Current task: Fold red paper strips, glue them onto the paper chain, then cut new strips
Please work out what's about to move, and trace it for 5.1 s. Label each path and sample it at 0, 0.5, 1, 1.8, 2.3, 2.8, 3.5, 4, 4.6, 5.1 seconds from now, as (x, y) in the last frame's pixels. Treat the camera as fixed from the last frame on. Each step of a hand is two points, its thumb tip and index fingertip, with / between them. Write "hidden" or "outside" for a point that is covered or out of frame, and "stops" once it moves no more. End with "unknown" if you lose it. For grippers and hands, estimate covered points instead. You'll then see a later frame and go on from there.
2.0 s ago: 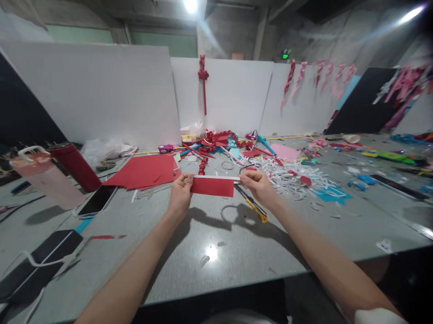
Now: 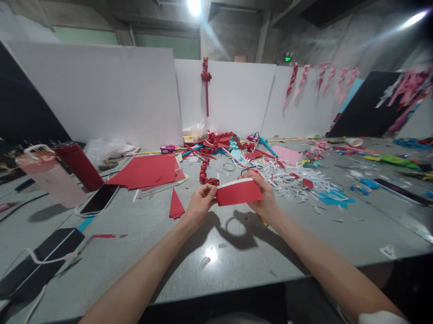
red paper strip with white taped edge: (239, 192) (243, 198) (241, 197) (225, 207) (213, 198) (212, 195) (214, 199) (214, 200) (216, 201) (218, 202)
yellow-handled scissors: (262, 218) (262, 218) (262, 218) (262, 218) (262, 218) (250, 213) (229, 187) stops
left hand: (219, 187)/(217, 193) (226, 193)/(225, 199) (225, 193)/(224, 199) (225, 196)/(224, 206) (213, 186)/(214, 193) (210, 184)/(212, 189) (214, 187)/(215, 191) (213, 187)/(215, 192) (216, 189)/(219, 191) (218, 191)/(219, 196)
right hand: (251, 173)/(255, 183) (247, 174)/(251, 188) (247, 175)/(250, 188) (228, 185)/(233, 196) (246, 186)/(253, 191) (242, 208)/(246, 206) (229, 190)/(223, 186) (229, 193)/(221, 186) stops

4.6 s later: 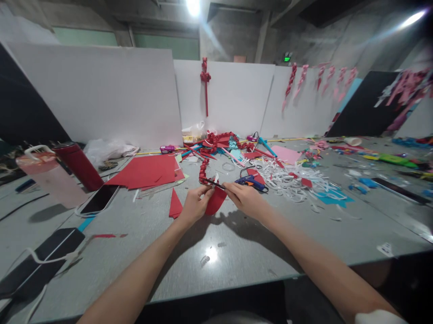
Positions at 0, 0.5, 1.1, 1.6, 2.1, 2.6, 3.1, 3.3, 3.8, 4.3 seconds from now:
red paper strip with white taped edge: (215, 201) (217, 202) (215, 203) (217, 203) (201, 199) (201, 206) stops
yellow-handled scissors: (225, 188) (225, 189) (226, 190) (235, 179) (239, 189) (227, 194) (224, 194) (224, 194) (226, 193) (224, 196)
left hand: (215, 189)/(218, 191) (217, 191)/(219, 196) (214, 191)/(215, 199) (217, 191)/(220, 195) (211, 202)/(222, 198) (221, 188)/(220, 188) (218, 188)/(213, 197) (214, 187)/(210, 193) (211, 183)/(213, 184) (213, 186)/(209, 195)
right hand: (227, 193)/(220, 186) (227, 194)/(220, 188) (228, 194)/(222, 190) (235, 183)/(232, 183) (237, 179)/(233, 183) (225, 189)/(227, 198) (220, 194)/(224, 204) (223, 192)/(227, 201) (224, 192)/(227, 202) (220, 196)/(226, 207)

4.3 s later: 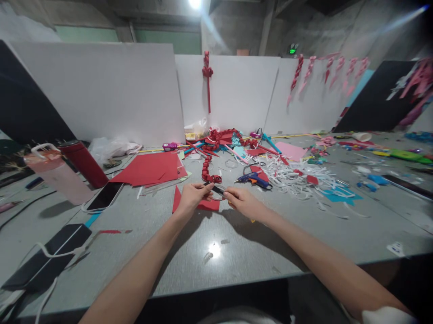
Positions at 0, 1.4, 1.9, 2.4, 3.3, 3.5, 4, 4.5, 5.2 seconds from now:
left hand: (216, 183)/(212, 192) (199, 173)/(201, 179) (213, 181)/(212, 184) (212, 181)/(211, 184) (212, 179)/(212, 187) (216, 183)/(213, 189) (215, 183)/(214, 188) (218, 183)/(216, 191) (212, 181)/(212, 187)
right hand: (223, 194)/(229, 204) (230, 183)/(231, 192) (225, 190)/(226, 200) (224, 189)/(226, 200) (224, 190)/(226, 201) (224, 191)/(226, 202) (224, 190)/(227, 201) (224, 191)/(229, 202) (227, 187)/(230, 198)

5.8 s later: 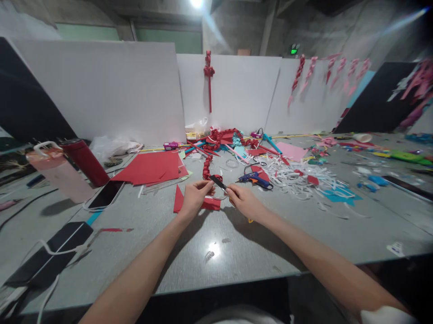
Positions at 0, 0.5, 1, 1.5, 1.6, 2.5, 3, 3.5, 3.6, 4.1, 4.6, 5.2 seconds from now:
red paper strip with white taped edge: (205, 203) (205, 203) (205, 203) (205, 203) (205, 203) (205, 203) (205, 203) (196, 201) (193, 194) (218, 191) (222, 191) (224, 192)
yellow-handled scissors: (229, 191) (227, 192) (227, 192) (226, 194) (225, 194) (231, 189) (247, 194) (256, 202) stops
left hand: (216, 181)/(214, 185) (216, 183)/(215, 186) (216, 183)/(215, 187) (214, 184)/(214, 188) (214, 184)/(214, 188) (206, 183)/(206, 192) (203, 204)/(201, 196) (195, 192)/(195, 196) (192, 186)/(192, 189) (216, 186)/(214, 191) (213, 185)/(211, 190) (210, 183)/(207, 187)
right hand: (226, 190)/(230, 200) (225, 192)/(227, 200) (225, 192)/(226, 200) (224, 194)/(224, 200) (224, 194)/(225, 200) (230, 187)/(231, 195) (246, 197)/(249, 196) (227, 199)/(222, 195) (226, 200)/(220, 197) (228, 185)/(230, 179) (233, 180)/(232, 184) (234, 184)/(232, 183)

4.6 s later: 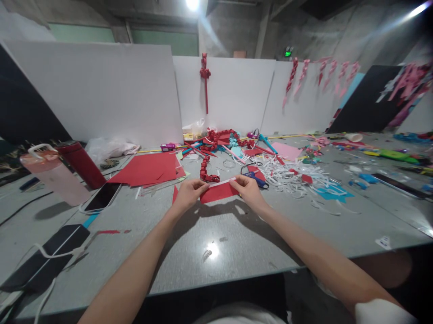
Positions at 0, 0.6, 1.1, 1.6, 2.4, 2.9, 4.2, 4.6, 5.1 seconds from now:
red paper strip with white taped edge: (219, 191) (221, 192) (219, 190) (221, 192) (222, 181) (226, 183) (225, 175) (225, 176) (222, 194)
left hand: (210, 185)/(209, 190) (207, 183)/(205, 187) (205, 183)/(203, 187) (209, 183)/(206, 188) (208, 189)/(213, 177) (217, 187)/(215, 193) (220, 188)/(216, 195) (211, 182)/(211, 184) (218, 191)/(221, 193)
right hand: (230, 180)/(229, 183) (230, 183)/(229, 182) (235, 183)/(230, 183) (230, 184)/(228, 187) (237, 181)/(236, 183) (236, 175)/(237, 175) (237, 173)/(237, 179) (237, 173)/(237, 178) (224, 190)/(220, 190)

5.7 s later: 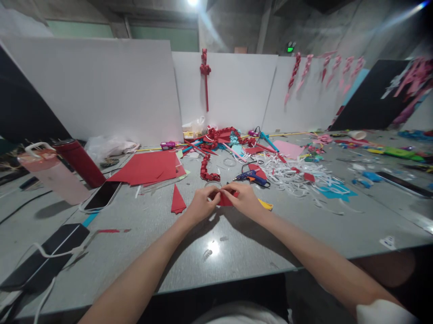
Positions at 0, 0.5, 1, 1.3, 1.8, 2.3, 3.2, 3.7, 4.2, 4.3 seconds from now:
red paper strip with white taped edge: (225, 197) (224, 191) (222, 193) (224, 192) (224, 188) (220, 180) stops
left hand: (220, 195)/(225, 197) (214, 186)/(213, 190) (216, 192)/(217, 189) (214, 186)/(213, 180) (218, 198)/(216, 187) (209, 180)/(209, 181) (216, 186)/(211, 179) (216, 184)/(213, 179) (215, 183)/(214, 183) (215, 183)/(214, 183)
right hand: (222, 192)/(219, 194) (225, 201)/(222, 177) (223, 203)/(218, 186) (229, 199)/(225, 192) (230, 193)/(228, 189) (232, 182)/(239, 162) (235, 177)/(230, 176) (233, 178)/(234, 165) (233, 178)/(230, 174) (234, 177)/(232, 174)

